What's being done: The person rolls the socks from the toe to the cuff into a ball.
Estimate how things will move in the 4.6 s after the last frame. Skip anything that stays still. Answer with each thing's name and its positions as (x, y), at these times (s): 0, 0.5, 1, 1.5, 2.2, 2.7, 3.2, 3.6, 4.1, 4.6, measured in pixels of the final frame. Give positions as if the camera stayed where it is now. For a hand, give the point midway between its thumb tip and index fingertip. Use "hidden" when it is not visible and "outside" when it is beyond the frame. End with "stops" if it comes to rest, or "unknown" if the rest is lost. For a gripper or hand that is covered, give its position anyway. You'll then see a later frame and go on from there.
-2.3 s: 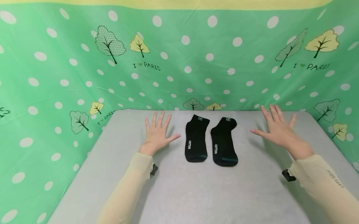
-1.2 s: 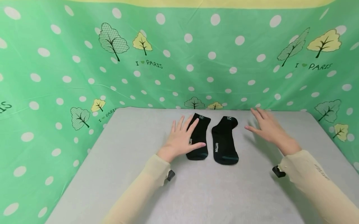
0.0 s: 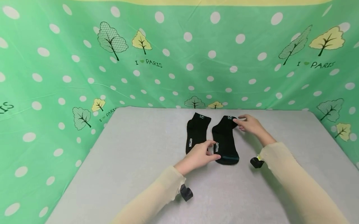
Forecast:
black ankle sock: (225, 140) (225, 139) (225, 137) (220, 131) (200, 131) (198, 135) stops
left hand: (217, 151) (221, 154) (213, 139) (214, 140) (191, 141) (187, 143) (186, 145) (193, 156) (192, 157) (192, 152)
right hand: (236, 119) (233, 120) (231, 113) (226, 106) (208, 108) (207, 115) (209, 120) (202, 142) (202, 158) (200, 155)

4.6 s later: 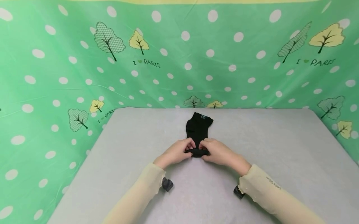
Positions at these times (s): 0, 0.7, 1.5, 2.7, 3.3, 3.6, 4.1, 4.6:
left hand: (192, 152) (194, 150) (192, 149) (191, 147) stops
right hand: (200, 156) (201, 152) (205, 151) (205, 148) stops

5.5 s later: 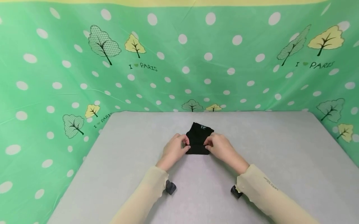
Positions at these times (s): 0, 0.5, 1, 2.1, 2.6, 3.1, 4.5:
black ankle sock: (199, 139) (198, 139) (198, 136) (198, 134) (198, 133) (199, 131) (200, 125)
black ankle sock: (198, 140) (198, 140) (198, 138) (197, 134) (197, 133) (198, 131) (200, 125)
left hand: (187, 148) (188, 150) (188, 141) (189, 137) (189, 133) (190, 130) (192, 126)
right hand: (205, 147) (203, 151) (204, 144) (203, 141) (203, 137) (205, 133) (202, 125)

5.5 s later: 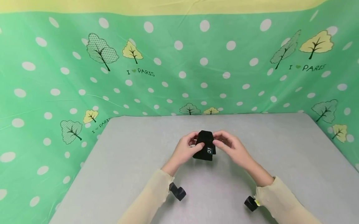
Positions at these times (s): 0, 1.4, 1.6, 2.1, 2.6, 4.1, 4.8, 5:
black ankle sock: (205, 146) (206, 150) (208, 150) (207, 152) (210, 155) (208, 153) (196, 142) (194, 142)
black ankle sock: (205, 146) (206, 150) (208, 150) (207, 152) (210, 155) (208, 153) (196, 142) (194, 142)
left hand: (202, 140) (199, 144) (203, 146) (205, 145) (209, 155) (210, 151) (191, 136) (188, 135)
right hand: (210, 141) (204, 145) (206, 143) (211, 142) (209, 142) (205, 140) (201, 152) (199, 155)

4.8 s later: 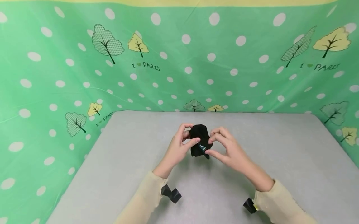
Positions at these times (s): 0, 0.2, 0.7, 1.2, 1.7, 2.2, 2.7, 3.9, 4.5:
black ankle sock: (200, 140) (199, 139) (200, 138) (199, 139) (193, 132) (195, 125) (198, 127) stops
black ankle sock: (200, 140) (199, 139) (200, 138) (199, 139) (193, 132) (195, 125) (198, 127) stops
right hand: (205, 150) (204, 153) (204, 148) (206, 147) (200, 145) (204, 138) (202, 144) (210, 133) (208, 133)

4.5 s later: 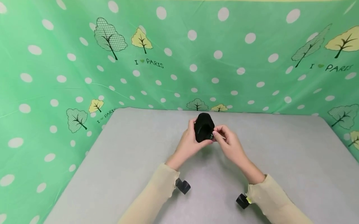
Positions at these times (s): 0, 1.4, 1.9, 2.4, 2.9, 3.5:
black ankle sock: (204, 128) (205, 132) (207, 136) (207, 136) (212, 139) hidden
black ankle sock: (204, 128) (205, 132) (207, 136) (207, 136) (212, 139) hidden
right hand: (212, 133) (211, 143) (212, 143) (210, 141) (210, 141) unknown

